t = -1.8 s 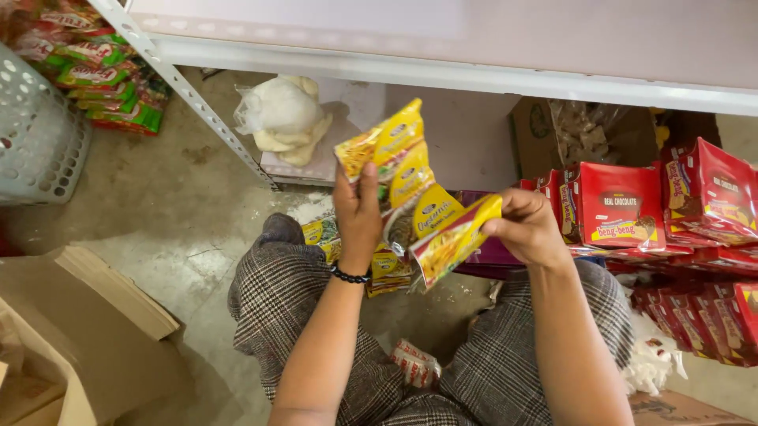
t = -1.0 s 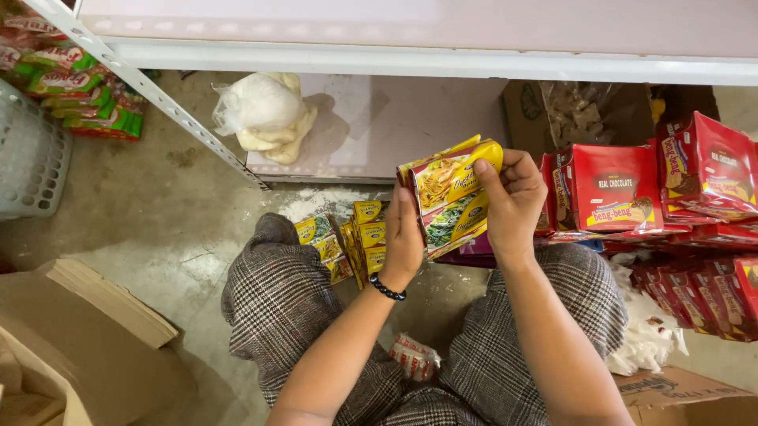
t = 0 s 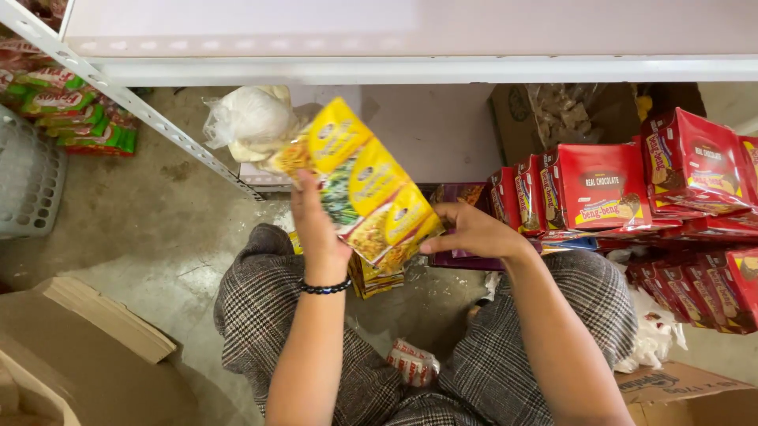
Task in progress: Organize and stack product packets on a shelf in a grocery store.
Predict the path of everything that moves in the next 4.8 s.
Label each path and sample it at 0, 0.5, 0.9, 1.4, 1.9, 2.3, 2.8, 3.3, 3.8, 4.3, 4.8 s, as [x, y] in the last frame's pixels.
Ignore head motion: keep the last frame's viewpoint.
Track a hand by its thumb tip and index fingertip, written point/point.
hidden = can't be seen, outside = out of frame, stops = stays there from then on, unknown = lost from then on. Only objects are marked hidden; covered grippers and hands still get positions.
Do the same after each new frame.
yellow oyster sauce sachet strip: [361, 189] [356, 207] [376, 211] [442, 199] [429, 197] [499, 203] [697, 180] outside outside outside outside
left hand: [302, 173]/[320, 158] [240, 182]/[248, 163] [285, 176]/[288, 159] [391, 194]/[395, 171] [409, 202]/[402, 175] [452, 194]/[453, 182] [655, 153]/[631, 134] [736, 89]/[715, 86] outside outside unknown
right hand: [424, 245]/[416, 221] [454, 251]/[437, 204] [487, 245]/[475, 229] [473, 171]/[484, 146] [457, 188]/[489, 134] [555, 237]/[602, 175] [699, 224]/outside [703, 193]/outside outside outside outside

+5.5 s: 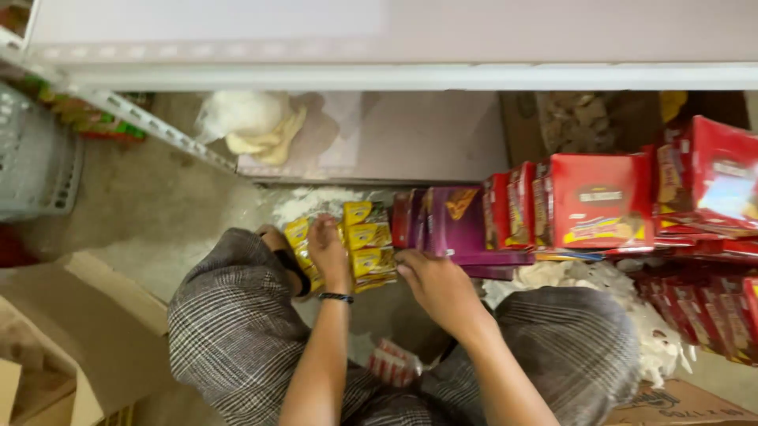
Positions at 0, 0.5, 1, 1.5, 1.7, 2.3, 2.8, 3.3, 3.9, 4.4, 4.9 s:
yellow oyster sauce sachet strip: [368, 240] [368, 240] [360, 228] [338, 271] [369, 313] [377, 289] [364, 236] [300, 273] [313, 255] [301, 256] [231, 265]
left hand: [330, 225]/[328, 220] [365, 252]/[355, 249] [359, 245]/[354, 247] [361, 275]/[356, 262] [414, 415]/[403, 398] [368, 261]/[369, 211] [338, 205]/[370, 199] [254, 203]/[292, 163] [296, 215]/[308, 185] [288, 208]/[301, 197] [157, 220]/[169, 197]
right hand: [403, 272]/[402, 261] [397, 271]/[394, 250] [395, 255]/[399, 247] [412, 209]/[367, 228] [424, 203]/[397, 222] [509, 227]/[461, 176] [439, 203]/[433, 166] [396, 241]/[390, 212] [381, 228]/[382, 227] [377, 238]/[370, 232] [401, 292]/[400, 275]

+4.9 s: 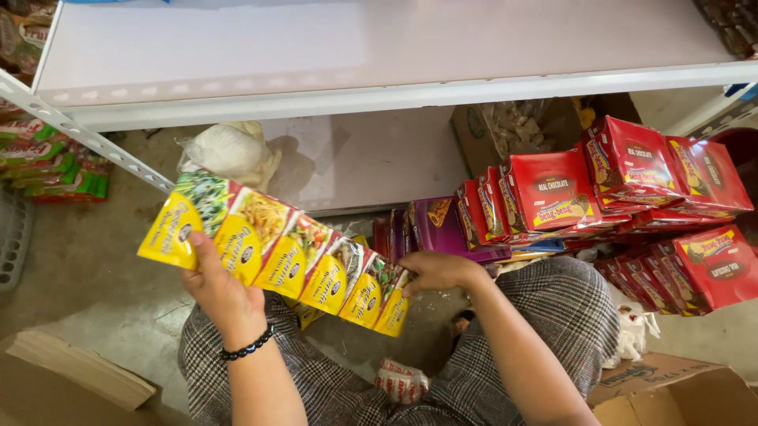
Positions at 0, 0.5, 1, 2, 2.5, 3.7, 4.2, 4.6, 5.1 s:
yellow oyster sauce sachet strip: [284, 254] [355, 251] [405, 236] [374, 226] [387, 241] [392, 234] [395, 226] [391, 232] [358, 223]
left hand: [200, 234]/[204, 216] [289, 223]/[301, 216] [358, 223]/[374, 214] [361, 222]/[362, 212] [372, 230]/[383, 217] [352, 227]/[357, 215] [359, 228]/[366, 216] [343, 228]/[369, 214] [335, 223]/[343, 213]
right hand: [406, 296]/[402, 282] [450, 281]/[438, 266] [425, 209]/[422, 199] [396, 218]/[411, 185] [412, 209]/[412, 215] [434, 244]/[425, 220] [410, 204]/[417, 195] [401, 206]/[417, 201] [421, 205]/[424, 186]

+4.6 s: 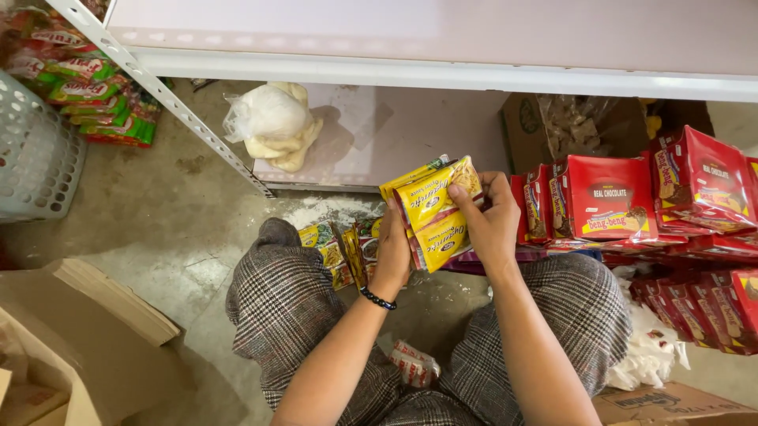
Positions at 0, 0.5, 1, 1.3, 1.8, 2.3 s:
yellow oyster sauce sachet strip: [436, 213] [403, 199] [409, 215] [397, 220] [517, 202] outside
left hand: [388, 202]/[413, 192] [382, 195]/[388, 187] [342, 203]/[371, 181] [335, 206]/[370, 184] [483, 215]/[459, 177] [736, 120]/[701, 119]
right hand: [452, 187]/[469, 184] [474, 189]/[477, 170] [420, 233]/[459, 198] [402, 242]/[448, 201] [555, 199]/[578, 183] outside

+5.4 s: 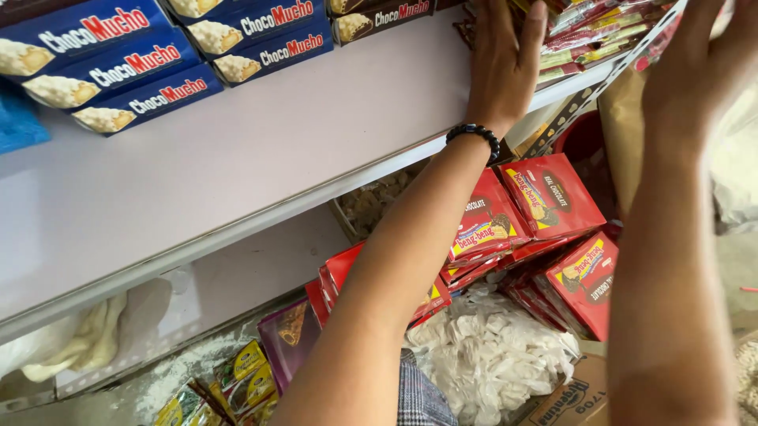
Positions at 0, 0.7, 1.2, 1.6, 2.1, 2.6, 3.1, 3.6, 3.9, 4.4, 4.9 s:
yellow oyster sauce sachet strip: [249, 379] [249, 379] [249, 379] [250, 367] [235, 386] outside outside outside outside outside outside
left hand: [544, 16]/outside [183, 383]/[185, 369] [279, 377]/[276, 378] [283, 374]/[287, 388] [262, 381]/[260, 380] outside [213, 399]/[214, 372] [185, 376]/[188, 357] [74, 418]/[83, 403] outside/[136, 421] [199, 408]/[210, 377]
right hand: outside [287, 411]/[307, 406] [325, 378]/[316, 358] [311, 366]/[312, 360] [308, 348]/[324, 338] [264, 334]/[251, 353] [275, 392]/[239, 338] [360, 381]/[326, 350] [308, 404]/[326, 385] outside [274, 367]/[261, 343]

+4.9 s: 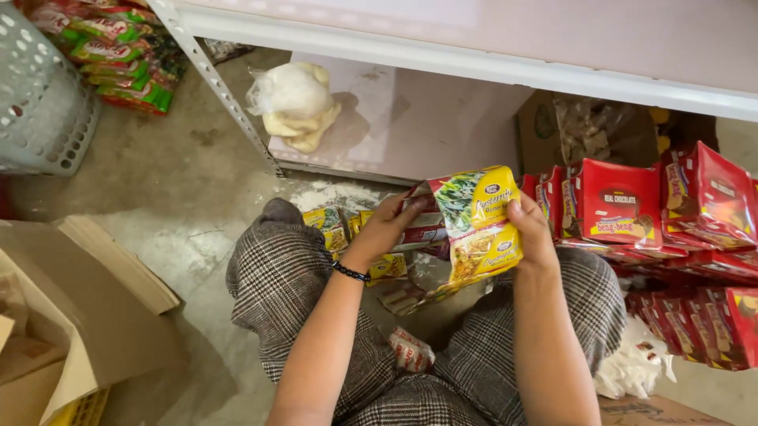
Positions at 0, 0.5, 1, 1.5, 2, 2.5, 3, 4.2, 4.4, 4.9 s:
yellow oyster sauce sachet strip: [468, 231] [418, 215] [416, 216] [370, 204] [375, 222] [357, 218] [432, 212] [429, 212] [441, 217] [456, 224]
left hand: [422, 206]/[428, 194] [361, 174]/[397, 158] [394, 184]/[399, 169] [335, 169]/[339, 155] [288, 170]/[281, 154] [262, 175]/[260, 162] [383, 188]/[384, 171] [414, 205]/[414, 190] [429, 213]/[428, 195] [436, 216]/[437, 209]
right hand: [510, 205]/[494, 187] [444, 214]/[435, 215] [436, 216]/[436, 219] [407, 256]/[406, 240] [481, 287]/[472, 270] [477, 281]/[465, 268] [496, 229]/[499, 208] [453, 192]/[480, 182] [461, 193]/[455, 189] [462, 195]/[471, 190]

